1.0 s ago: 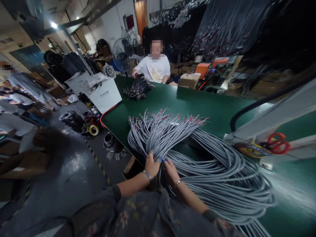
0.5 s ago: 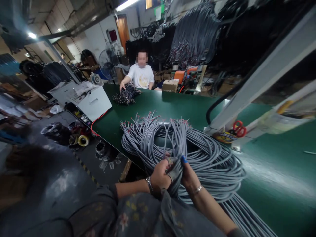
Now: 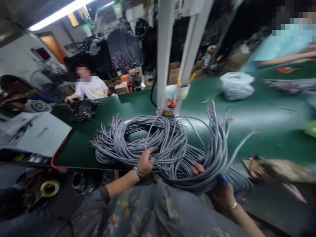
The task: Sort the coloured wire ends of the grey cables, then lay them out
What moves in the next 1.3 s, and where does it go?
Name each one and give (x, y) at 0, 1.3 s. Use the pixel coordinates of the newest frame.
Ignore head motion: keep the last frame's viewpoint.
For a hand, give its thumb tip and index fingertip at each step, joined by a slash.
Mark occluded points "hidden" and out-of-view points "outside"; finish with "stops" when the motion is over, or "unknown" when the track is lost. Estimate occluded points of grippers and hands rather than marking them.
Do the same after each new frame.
small bunch of grey cables: (205, 176) (217, 192)
left hand: (157, 155)/(157, 148) (136, 201)/(136, 193)
right hand: (218, 175)/(202, 168) (221, 183)/(208, 179)

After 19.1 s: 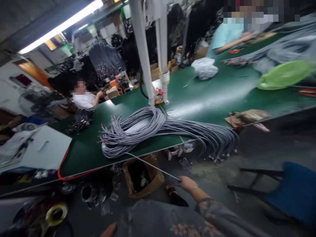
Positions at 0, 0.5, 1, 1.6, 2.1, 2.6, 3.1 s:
single grey cable: (160, 170) (260, 187) (161, 133) (158, 125) (168, 129) hidden hidden
large looped bundle of grey cables: (136, 132) (136, 132) (136, 132) (136, 132) (136, 132) (136, 132) (145, 129)
right hand: (178, 182)/(179, 184) outside (154, 152)/(154, 153) (161, 146)/(162, 150) (174, 130)/(171, 133) (173, 133)/(169, 131) (127, 142)/(130, 136)

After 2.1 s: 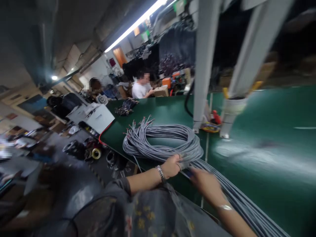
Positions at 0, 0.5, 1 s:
left hand: (192, 165)/(191, 157) (134, 159)/(133, 153) (139, 151)/(140, 148)
right hand: (196, 177)/(191, 175) (198, 177)/(196, 170) (145, 146)/(152, 142)

